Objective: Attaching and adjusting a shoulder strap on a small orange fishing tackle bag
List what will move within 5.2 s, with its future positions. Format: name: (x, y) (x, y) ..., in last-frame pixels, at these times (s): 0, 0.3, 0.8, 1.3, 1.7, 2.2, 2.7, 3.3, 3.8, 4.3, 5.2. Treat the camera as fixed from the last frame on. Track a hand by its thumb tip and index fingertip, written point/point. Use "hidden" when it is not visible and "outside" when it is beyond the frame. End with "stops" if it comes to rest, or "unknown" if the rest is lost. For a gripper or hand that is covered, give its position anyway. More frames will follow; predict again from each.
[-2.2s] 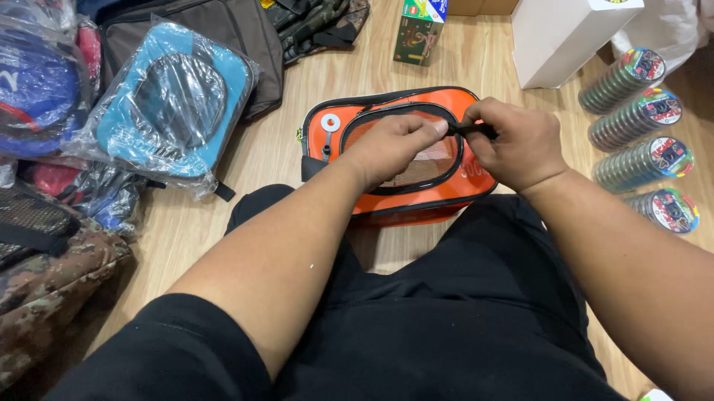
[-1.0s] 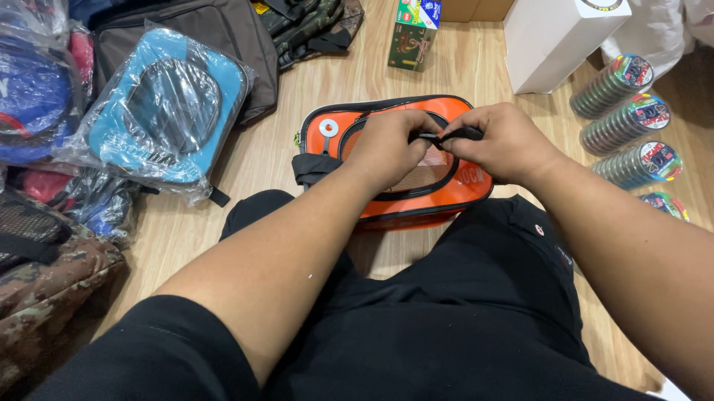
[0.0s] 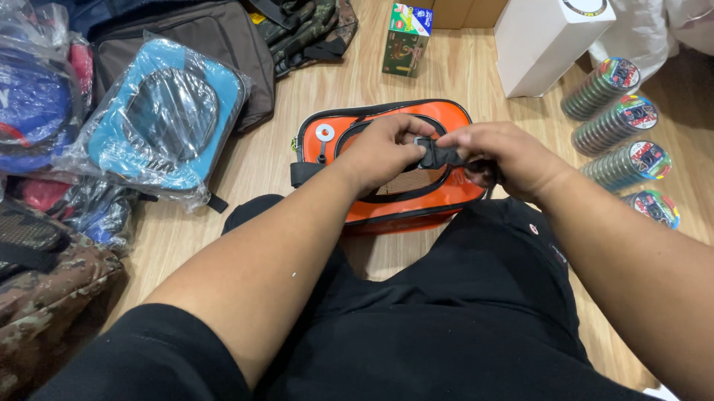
black shoulder strap: (431, 154) (435, 153) (430, 145) (431, 157) (431, 156) (429, 154) (431, 151) (420, 153) (422, 152) (419, 143) (408, 151)
left hand: (420, 152)/(428, 133) (427, 155)/(434, 134) (423, 149)/(424, 121) (422, 152)/(416, 156) (421, 157)/(420, 146) (415, 166)/(422, 151) (410, 154)/(407, 150) (392, 149)/(388, 144) (409, 151)/(411, 154) (390, 134)/(392, 145) (365, 140)/(385, 137)
right hand: (462, 139)/(447, 141) (451, 154)/(448, 150) (448, 142)/(446, 139) (438, 147)/(438, 144) (438, 148)/(435, 148) (447, 143)/(440, 139) (454, 142)/(440, 126) (431, 171)/(436, 137) (420, 177)/(416, 132) (491, 138)/(482, 119) (470, 139)/(479, 130)

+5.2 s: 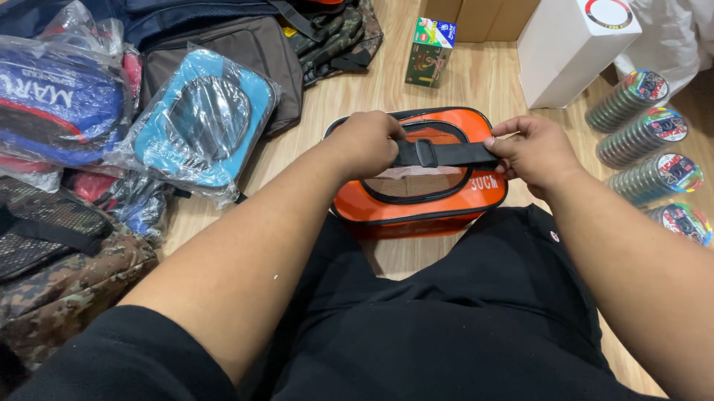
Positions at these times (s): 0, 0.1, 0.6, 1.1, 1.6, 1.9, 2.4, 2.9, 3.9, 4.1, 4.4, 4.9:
black shoulder strap: (427, 154) (429, 153) (439, 144) (442, 136) (437, 134) (429, 157) (438, 170) (461, 151) (457, 136) (452, 133) (427, 135) (398, 150)
left hand: (385, 142)/(405, 140) (386, 144)/(402, 140) (393, 168)/(379, 135) (380, 136)/(376, 121) (376, 137)/(374, 117) (372, 183)/(360, 147) (420, 179)/(408, 157) (435, 132)/(432, 142) (433, 146)/(434, 127) (418, 140)/(421, 114) (362, 144)/(365, 121) (311, 177)/(307, 159)
right hand: (490, 144)/(499, 136) (493, 142)/(501, 134) (512, 144)/(515, 139) (513, 150)/(515, 146) (486, 130)/(475, 121) (481, 137)/(483, 124) (463, 182)/(461, 141) (484, 172)/(487, 141) (473, 159)/(476, 137) (475, 158)/(483, 138) (469, 151)/(480, 138) (470, 152)/(473, 147)

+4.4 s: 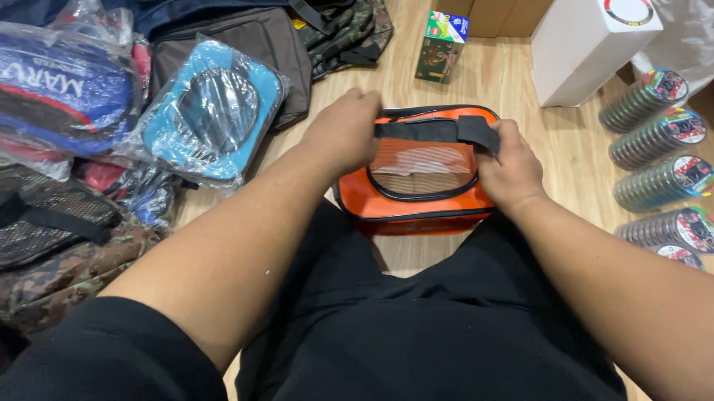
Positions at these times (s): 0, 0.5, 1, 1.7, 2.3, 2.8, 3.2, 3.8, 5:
black shoulder strap: (435, 131) (405, 146) (411, 135) (409, 141) (410, 168) (410, 167) (429, 138) (420, 144) (420, 137)
left hand: (368, 140)/(372, 116) (316, 172)/(313, 154) (351, 154)/(345, 128) (341, 158)/(327, 148) (348, 191)/(330, 136) (396, 181)/(392, 157) (413, 135)/(406, 144) (407, 139)/(404, 137) (410, 134)/(408, 133)
right hand: (478, 148)/(490, 135) (479, 150)/(482, 145) (475, 150)/(482, 152) (490, 152)/(481, 154) (474, 167)/(475, 137) (415, 193)/(415, 141) (420, 166)/(421, 121) (455, 137)/(457, 137) (440, 134)/(442, 141)

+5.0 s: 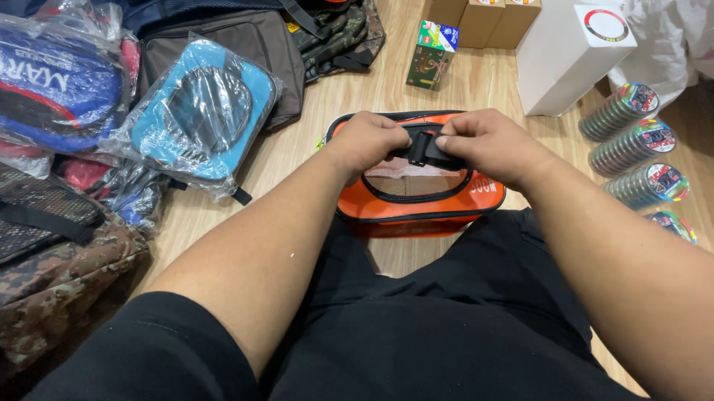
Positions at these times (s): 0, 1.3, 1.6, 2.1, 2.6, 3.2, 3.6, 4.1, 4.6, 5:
black shoulder strap: (422, 147) (425, 145) (429, 144) (437, 140) (437, 138) (432, 139) (430, 138) (411, 137) (408, 137) (442, 141)
left hand: (412, 144)/(409, 143) (417, 148)/(415, 145) (418, 144)/(417, 145) (418, 142)/(422, 138) (418, 148)/(424, 150) (412, 139)/(409, 148) (407, 140)/(404, 142) (361, 139)/(358, 137) (353, 137)/(350, 138) (426, 140)/(430, 127)
right hand: (442, 145)/(443, 151) (428, 157)/(428, 127) (420, 168)/(419, 126) (423, 163)/(425, 122) (425, 163)/(425, 119) (432, 161)/(430, 119) (443, 159)/(438, 122) (454, 158)/(448, 124) (468, 159)/(464, 127) (442, 167)/(439, 129)

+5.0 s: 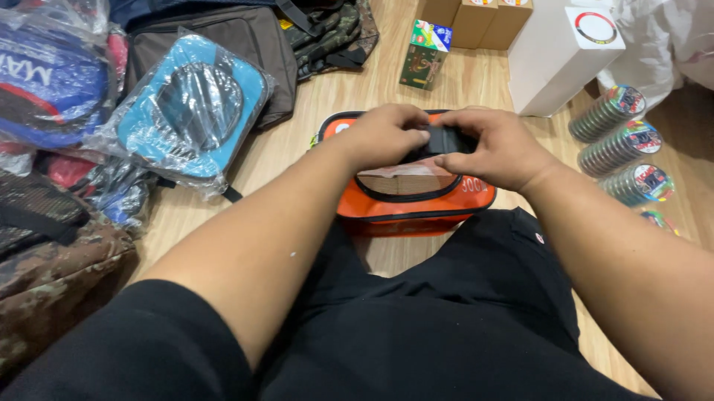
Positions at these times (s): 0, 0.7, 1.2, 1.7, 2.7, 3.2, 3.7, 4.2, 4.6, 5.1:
black shoulder strap: (440, 140) (448, 139) (453, 141) (455, 133) (443, 137) (449, 135) (456, 135) (453, 139) stops
left hand: (424, 139)/(428, 127) (436, 136)/(440, 133) (439, 143)/(442, 141) (453, 151)/(451, 121) (448, 162)/(449, 122) (440, 145)/(458, 124) (449, 135)/(453, 128) (446, 138)/(451, 132) stops
right hand: (440, 166)/(437, 128) (468, 146)/(467, 133) (474, 135)/(469, 117) (494, 124)/(494, 100) (455, 133)/(462, 116) (459, 134)/(464, 122) (460, 131)/(464, 117) (462, 130)/(467, 124) (464, 125)/(470, 128) (457, 131)/(466, 131)

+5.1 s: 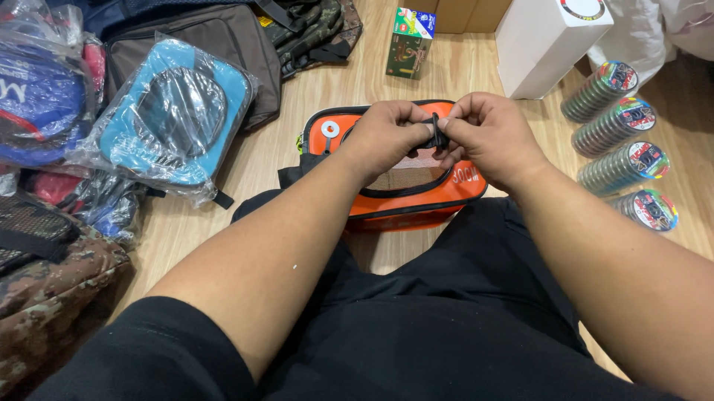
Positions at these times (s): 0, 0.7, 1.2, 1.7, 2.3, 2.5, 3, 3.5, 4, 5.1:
left hand: (427, 132)/(432, 126) (424, 128)/(432, 128) (422, 125)/(429, 126) (443, 151)/(441, 114) (435, 159)/(431, 125) (440, 160)/(429, 126) (428, 144)/(439, 121) (429, 131)/(433, 117) (423, 127)/(432, 116) (419, 137)/(425, 108)
right hand: (442, 124)/(451, 123) (439, 120)/(445, 122) (462, 112)/(442, 112) (454, 119)/(455, 116) (458, 120)/(462, 115) (448, 127)/(448, 115) (450, 129)/(454, 124) (462, 122)/(467, 119) (450, 128)/(457, 123) (427, 169)/(428, 101)

